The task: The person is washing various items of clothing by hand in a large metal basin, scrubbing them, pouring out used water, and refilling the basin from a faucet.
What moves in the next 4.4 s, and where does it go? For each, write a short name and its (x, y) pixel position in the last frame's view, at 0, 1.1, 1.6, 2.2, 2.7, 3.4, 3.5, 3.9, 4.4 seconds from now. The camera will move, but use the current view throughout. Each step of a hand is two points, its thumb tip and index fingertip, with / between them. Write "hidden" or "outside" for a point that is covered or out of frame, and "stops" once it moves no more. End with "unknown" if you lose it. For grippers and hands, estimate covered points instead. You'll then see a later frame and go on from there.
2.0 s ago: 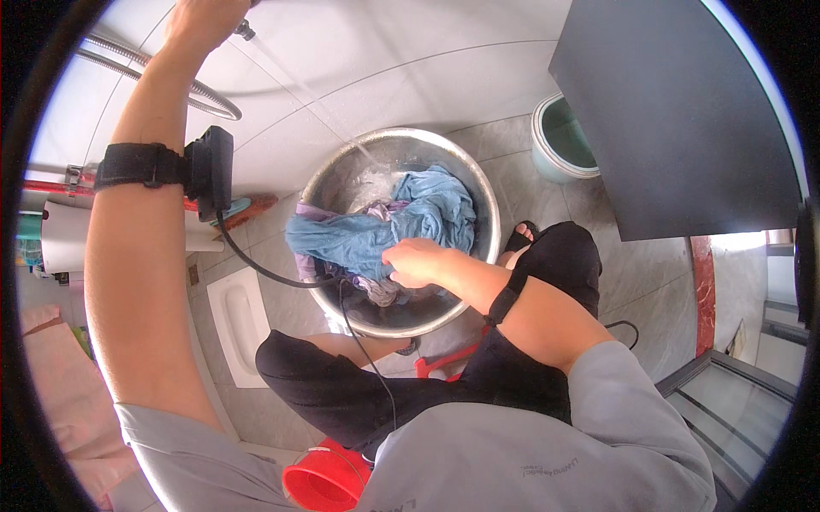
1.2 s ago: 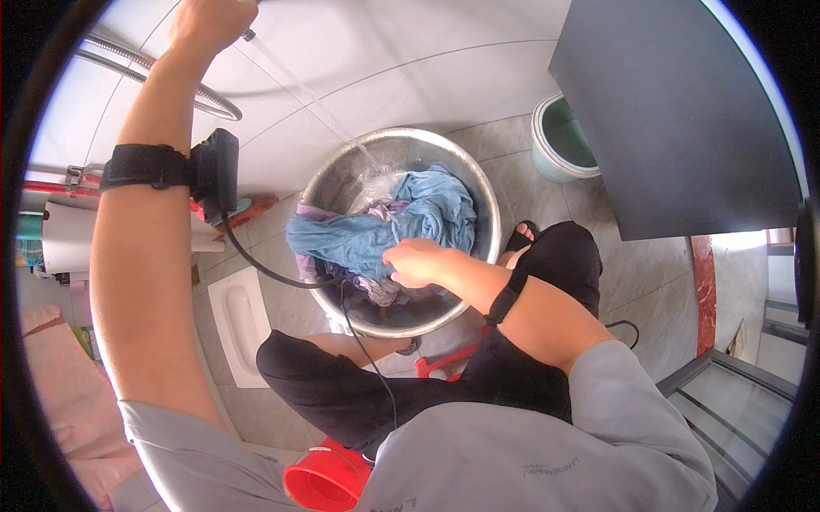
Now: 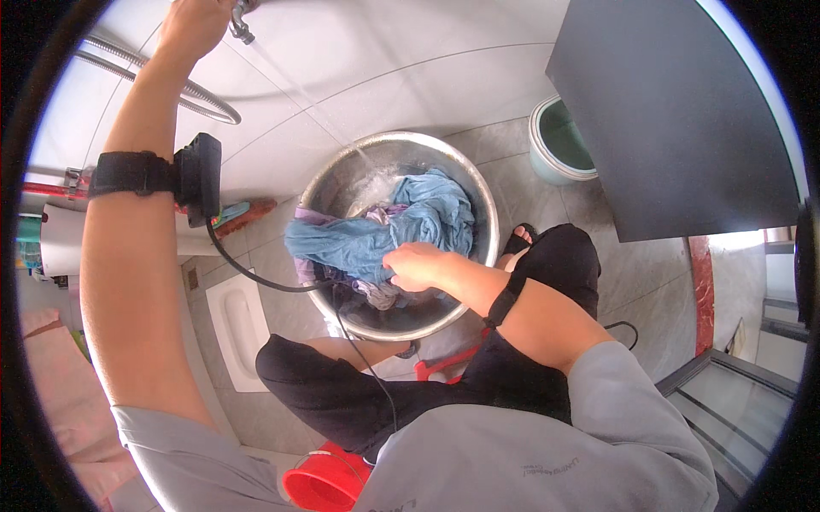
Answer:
left hand: outside (226, 79)/(208, 55) (312, 236)/(307, 220) (370, 277)/(365, 259) (398, 292)/(388, 277) (394, 290)/(388, 277) (397, 290)/(388, 281) (403, 290)/(393, 279) (395, 279)/(389, 282)
right hand: (397, 281)/(392, 269) (389, 274)/(383, 258) (405, 249)/(399, 230) (408, 279)/(403, 266) (405, 284)/(403, 272) (402, 283)/(398, 271) (404, 284)/(401, 272) stops

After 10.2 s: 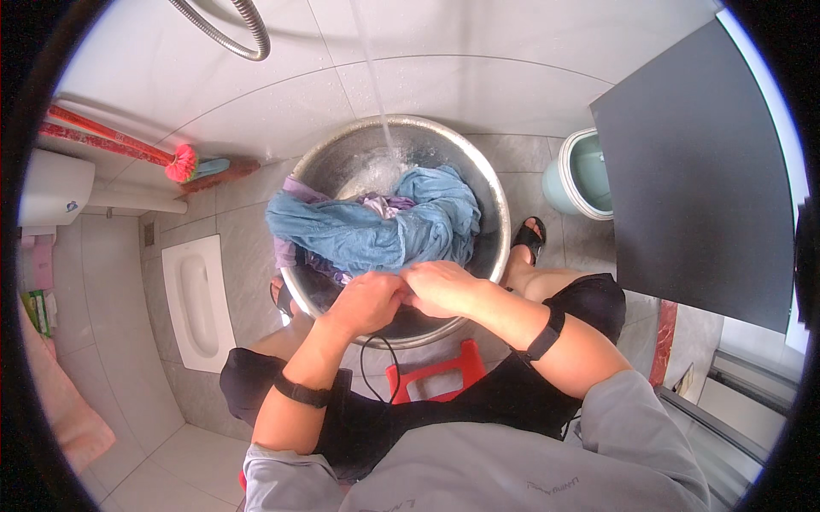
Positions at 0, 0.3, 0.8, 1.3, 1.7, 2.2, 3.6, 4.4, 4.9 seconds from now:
left hand: (398, 295)/(399, 295) (395, 306)/(408, 295) (335, 368)/(347, 369) (184, 451)/(190, 448) (278, 486)/(283, 467) (335, 310)/(347, 291) (423, 313)/(423, 301) (411, 277)/(411, 244) (400, 265)/(399, 239)
right hand: (410, 298)/(413, 286) (415, 292)/(412, 284) (412, 283)/(405, 269) (403, 282)/(398, 267) (399, 279)/(394, 267) (397, 292)/(380, 269) (421, 296)/(418, 291) (409, 243)/(406, 239) (405, 232)/(403, 225)

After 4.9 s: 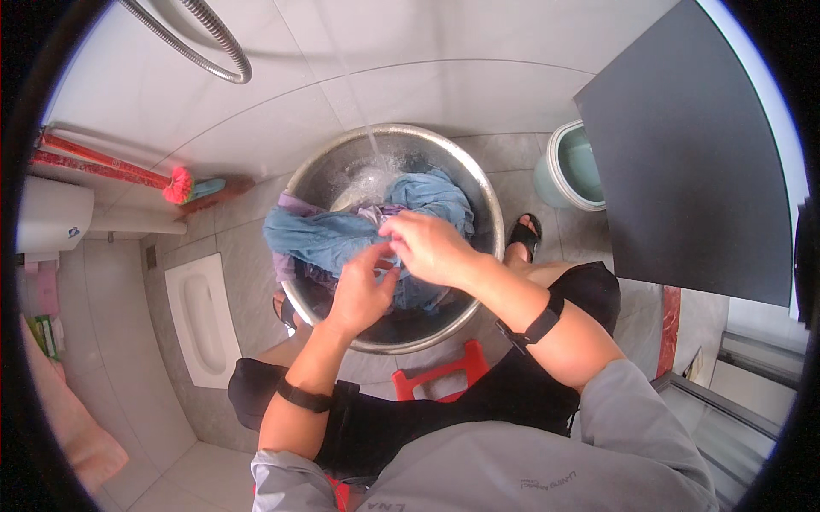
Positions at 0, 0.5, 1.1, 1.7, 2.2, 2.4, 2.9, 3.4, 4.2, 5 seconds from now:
left hand: (394, 271)/(392, 245) (408, 314)/(417, 303) (409, 303)/(416, 294) (413, 313)/(422, 301) (396, 290)/(399, 278) (395, 288)/(395, 277) (392, 297)/(394, 287) (395, 290)/(398, 278) stops
right hand: (396, 238)/(394, 232) (399, 296)/(368, 286) (399, 289)/(377, 279) (400, 299)/(370, 289) (399, 277)/(376, 266) (398, 274)/(380, 258) (400, 284)/(374, 270) (401, 274)/(383, 257) (403, 277)/(383, 264) (403, 277)/(388, 262)

